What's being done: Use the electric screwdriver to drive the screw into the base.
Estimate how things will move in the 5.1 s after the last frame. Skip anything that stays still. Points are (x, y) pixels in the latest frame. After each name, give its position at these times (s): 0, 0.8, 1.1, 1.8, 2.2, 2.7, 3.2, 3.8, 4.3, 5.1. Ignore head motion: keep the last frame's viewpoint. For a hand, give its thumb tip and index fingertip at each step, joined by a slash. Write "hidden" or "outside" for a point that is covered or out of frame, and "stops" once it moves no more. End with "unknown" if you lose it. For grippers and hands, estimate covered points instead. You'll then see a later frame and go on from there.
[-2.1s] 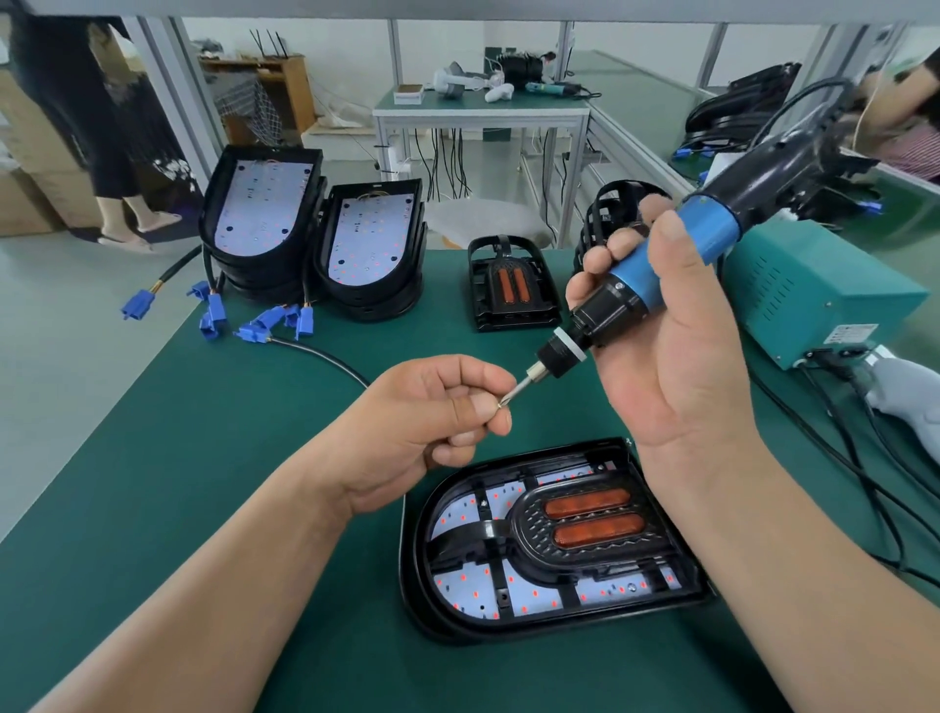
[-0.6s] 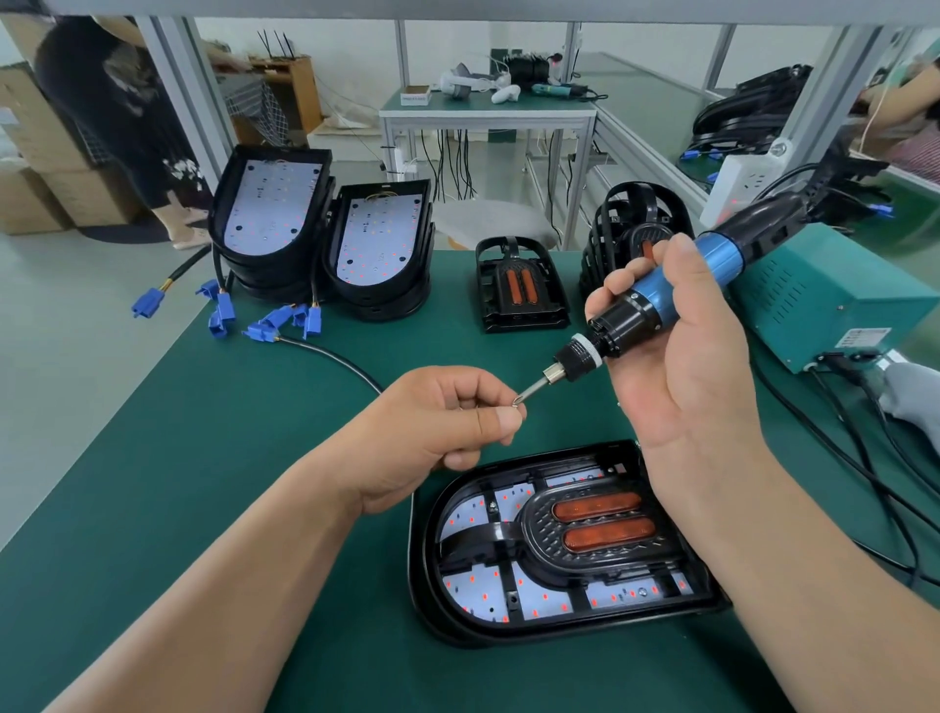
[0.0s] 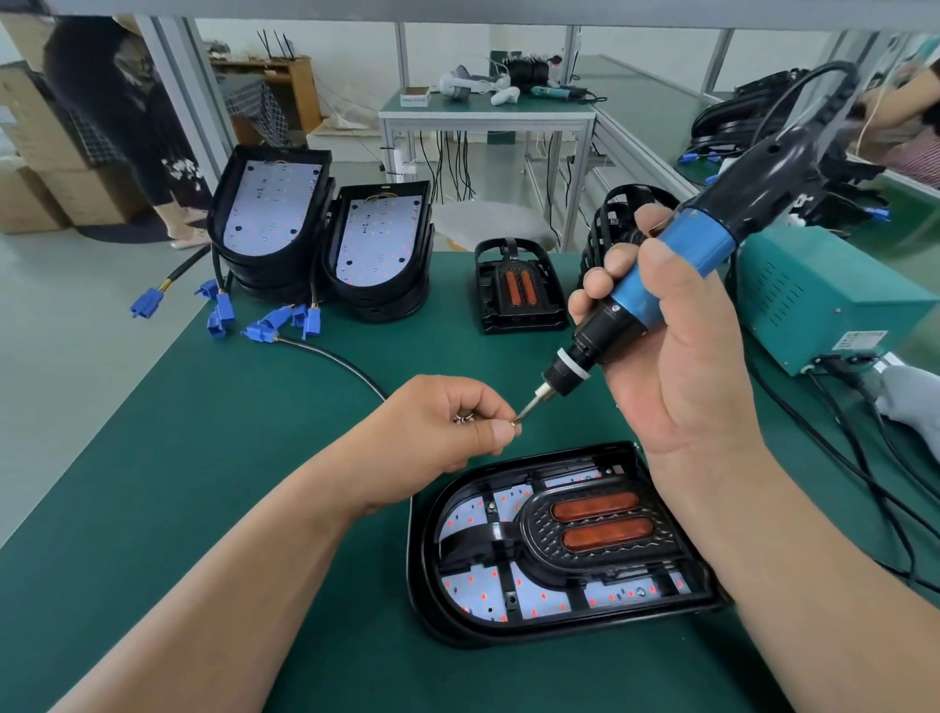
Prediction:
blue and black electric screwdriver: (680, 257) (683, 269) (699, 266) (713, 271) (707, 289) (649, 324) (633, 335) (615, 343) (607, 352) (734, 297)
small silver screw: (515, 422) (520, 406) (517, 391) (518, 395) (518, 503) (494, 550) (494, 564) (489, 577) (488, 582) (506, 581)
left hand: (512, 430)/(513, 435) (513, 412)/(512, 415) (506, 402)/(516, 408) (499, 446)/(500, 451) (495, 486)/(477, 490) (478, 462)/(463, 469) (479, 462)/(465, 471) (484, 461)/(461, 473) (483, 463)/(450, 480) (472, 421)/(479, 438)
right hand: (634, 252)/(633, 231) (655, 243)/(652, 255) (665, 240)/(668, 246) (689, 236)/(681, 245) (662, 272)/(650, 255) (587, 333)/(585, 291) (567, 350)/(566, 303) (533, 383)/(528, 323) (522, 397)/(521, 340) (663, 292)/(673, 273)

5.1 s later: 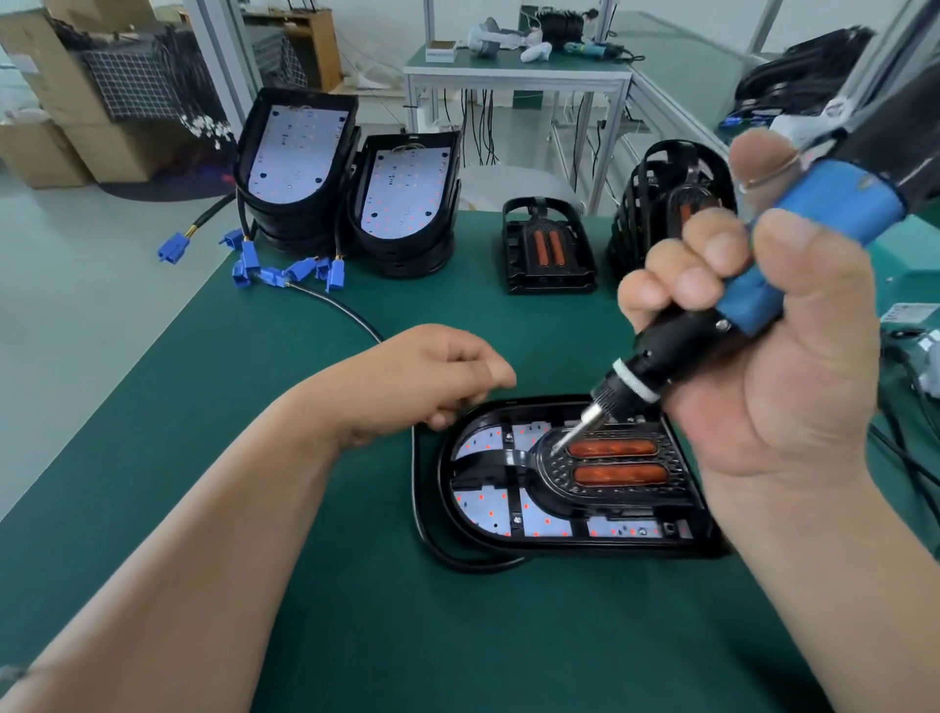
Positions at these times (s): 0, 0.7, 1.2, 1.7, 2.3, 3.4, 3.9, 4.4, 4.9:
blue and black electric screwdriver: (801, 235) (802, 253) (801, 250) (783, 242) (784, 240) (778, 248) (769, 268) (774, 263) (779, 259)
small silver screw: hidden hidden hidden (529, 349) (545, 359) (549, 357) (551, 352) (560, 352) (563, 347)
left hand: (497, 376)/(503, 393) (502, 319)/(515, 345) (516, 333)/(519, 340) (524, 358)/(540, 347) (540, 368)/(556, 359) (541, 365)/(558, 354) (535, 345)/(562, 347) (552, 357)/(556, 365) (552, 339)/(560, 358)
right hand: (719, 233)/(735, 208) (745, 228)/(754, 207) (761, 214)/(758, 208) (779, 211)/(757, 215) (780, 208)/(760, 210) (757, 214)/(750, 229) (774, 224)/(747, 239) (777, 221)/(752, 233) (780, 221)/(751, 231)

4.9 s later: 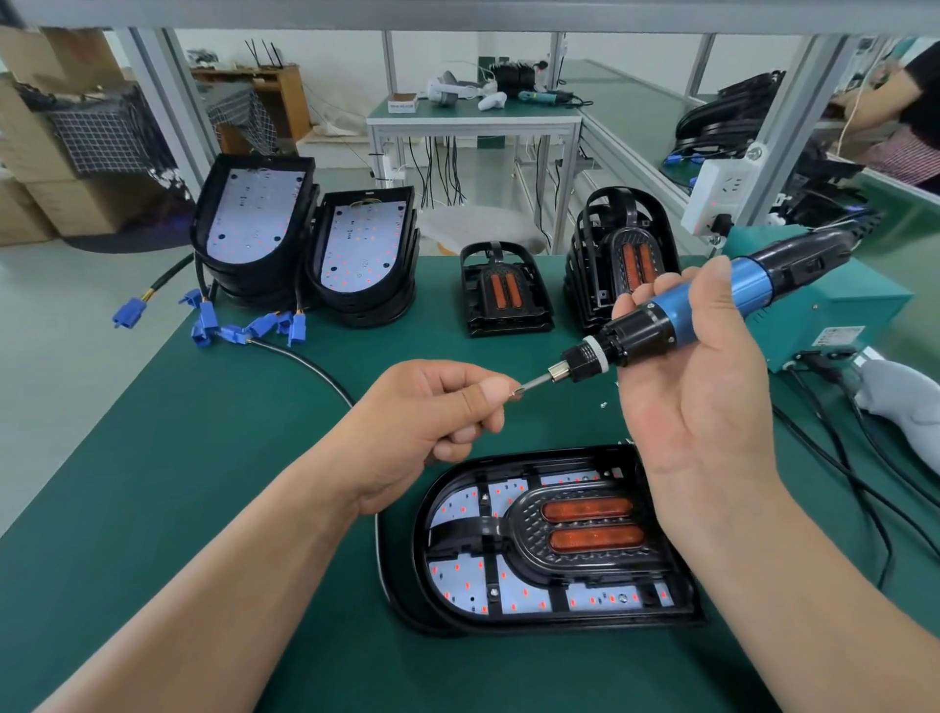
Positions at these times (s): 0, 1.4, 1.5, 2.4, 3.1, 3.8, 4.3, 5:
blue and black electric screwdriver: (705, 301) (828, 302) (819, 306) (787, 318) (776, 330) (782, 334) (915, 291) (819, 351)
assembled black lamp with orange strips and cable: (551, 537) (524, 480) stops
small silver screw: (517, 393) (624, 485) (621, 492) (617, 500) (616, 516) stops
left hand: (503, 389)/(514, 405) (479, 418)/(464, 430) (478, 418)/(463, 431) (478, 420)/(464, 432) (478, 417)/(454, 437) (476, 420)/(452, 435) (472, 422)/(457, 436) (477, 421)/(461, 429)
right hand: (700, 268)/(679, 276) (783, 283)/(767, 263) (770, 289)/(755, 267) (725, 315)/(714, 276) (701, 328)/(688, 291) (745, 307)/(690, 272) outside/(848, 252) (779, 363)/(805, 371)

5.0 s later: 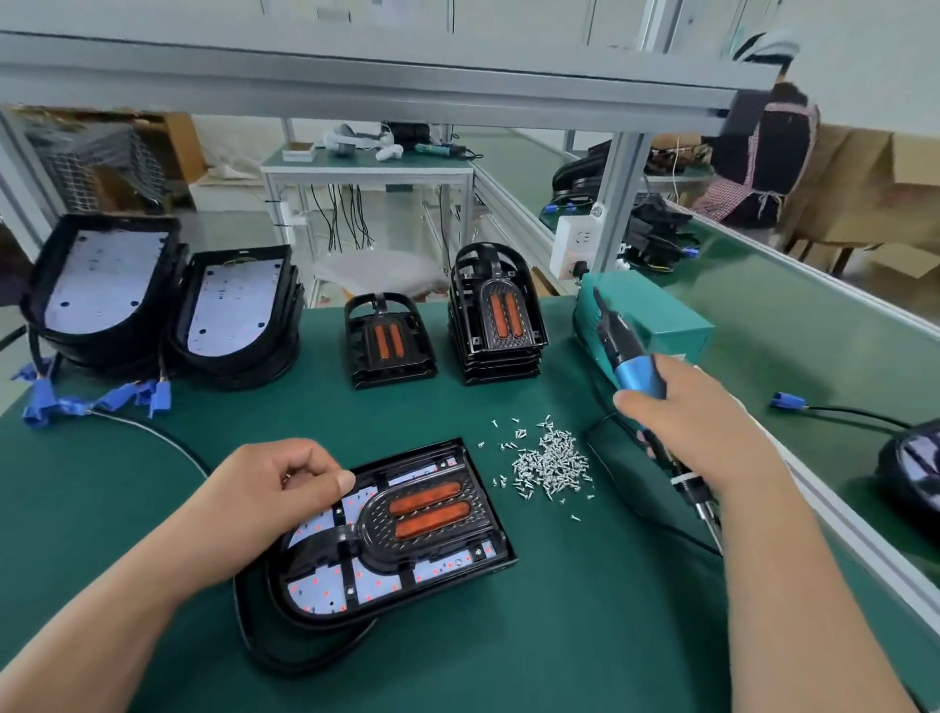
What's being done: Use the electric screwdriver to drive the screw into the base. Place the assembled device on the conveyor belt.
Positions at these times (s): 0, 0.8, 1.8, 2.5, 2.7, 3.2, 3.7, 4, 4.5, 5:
blue and black electric screwdriver: (640, 382) (621, 416) (628, 422) stops
assembled black lamp with orange strips and cable: (392, 532) (392, 538) (397, 533) (387, 550) (364, 563) (341, 575) (354, 578) (329, 465) (398, 405) (717, 248)
left hand: (344, 481)/(336, 488) (343, 460)/(342, 475) (218, 452)/(163, 497) (253, 449)/(218, 470) (293, 442)/(269, 466) (357, 488)/(310, 513) (355, 488)/(312, 515) (288, 405)/(260, 455) (267, 385)/(323, 422) (294, 398)/(334, 433)
right hand: (616, 393)/(637, 398) (593, 414)/(632, 405) (476, 455)/(465, 432) (447, 468)/(428, 427) (422, 476)/(408, 425) (403, 465)/(386, 420) (419, 447)/(428, 438) (426, 402)/(376, 415) (443, 427)/(422, 392) (715, 304)/(702, 289)

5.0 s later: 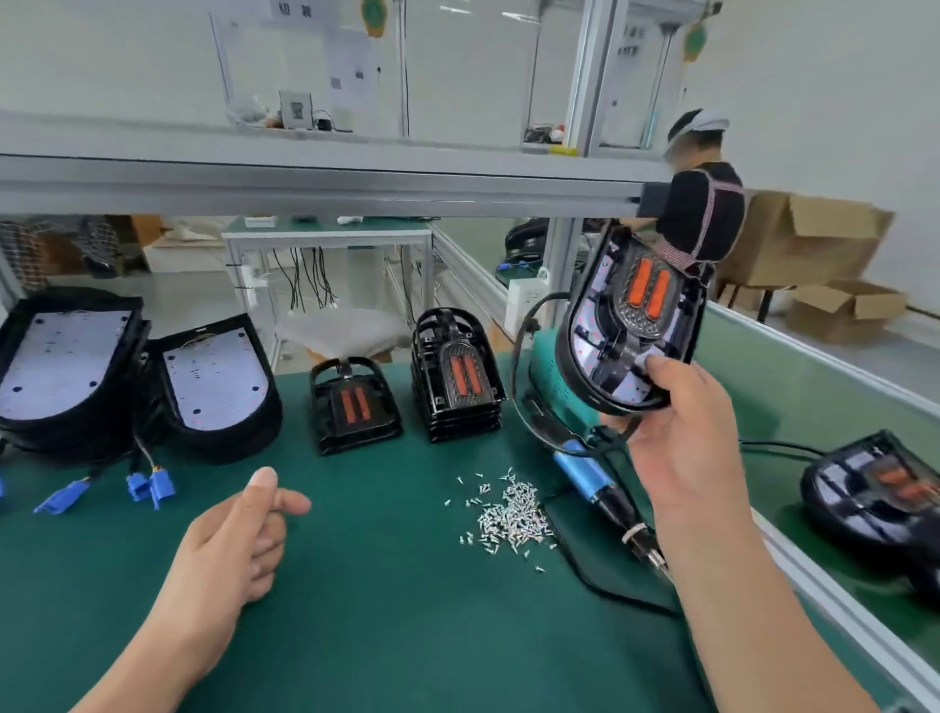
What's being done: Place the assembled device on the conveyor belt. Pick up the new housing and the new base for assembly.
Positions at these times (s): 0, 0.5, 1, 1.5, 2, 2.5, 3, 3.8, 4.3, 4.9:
assembled black lamp with orange strips and cable: (634, 319) (779, 363) (763, 418) (744, 422) (660, 437) stops
black base with white LED board and cable: (214, 379) (214, 379) (214, 379) (214, 379) (214, 379) (214, 379) (212, 380) (249, 383) (330, 466) (388, 601)
left hand: (263, 473)/(302, 504) (263, 472)/(300, 499) (268, 469)/(302, 509) (270, 474)/(302, 510) (284, 492)/(302, 523) (285, 495)/(288, 519) (268, 500)/(268, 526) (240, 460)/(252, 465) (222, 523)/(194, 536) (255, 591)/(205, 582)
right hand: (641, 364)/(629, 351) (777, 379)/(773, 379) (758, 406)/(759, 430) (753, 406)/(779, 393) (610, 381)/(605, 395) (368, 423)/(370, 442) (252, 368)/(282, 377) (292, 407)/(307, 427) (332, 377)/(279, 412) (342, 480)/(353, 454)

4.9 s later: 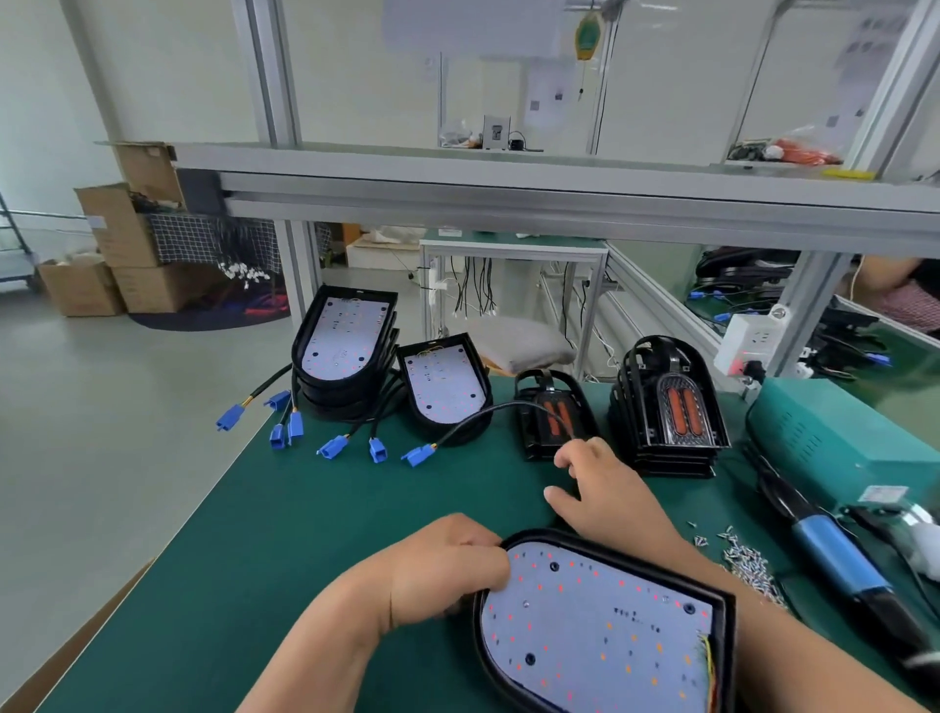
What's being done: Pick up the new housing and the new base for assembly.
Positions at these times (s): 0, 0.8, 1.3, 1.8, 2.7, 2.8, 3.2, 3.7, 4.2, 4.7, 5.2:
black base with white LED board and cable: (605, 629) (581, 616) (571, 611) (558, 618) (580, 675) (588, 681) (602, 697) (590, 649) (582, 652) (581, 669) (583, 678)
black housing frame with orange strips: (674, 395) (674, 395) (674, 395) (674, 395) (672, 393) (670, 393) (673, 385) (626, 422) (580, 563) (588, 594) (588, 637)
left hand: (500, 576)/(461, 554) (483, 582)/(464, 561) (480, 585)/(465, 571) (483, 582)/(458, 573) (526, 590)/(443, 580) (527, 603)/(448, 582) (534, 620)/(456, 590) (529, 594)/(453, 571) (517, 589)/(480, 604) (503, 516)/(457, 564) (514, 506)/(457, 566)
right hand: (547, 490)/(557, 466) (617, 513)/(607, 530) (622, 494)/(613, 475) (630, 558)/(614, 540) (640, 422)/(692, 409) (642, 431)/(688, 416) (648, 426)/(690, 403) (639, 496)/(649, 407) (652, 656)/(591, 511) (683, 701)/(596, 552) outside/(589, 592)

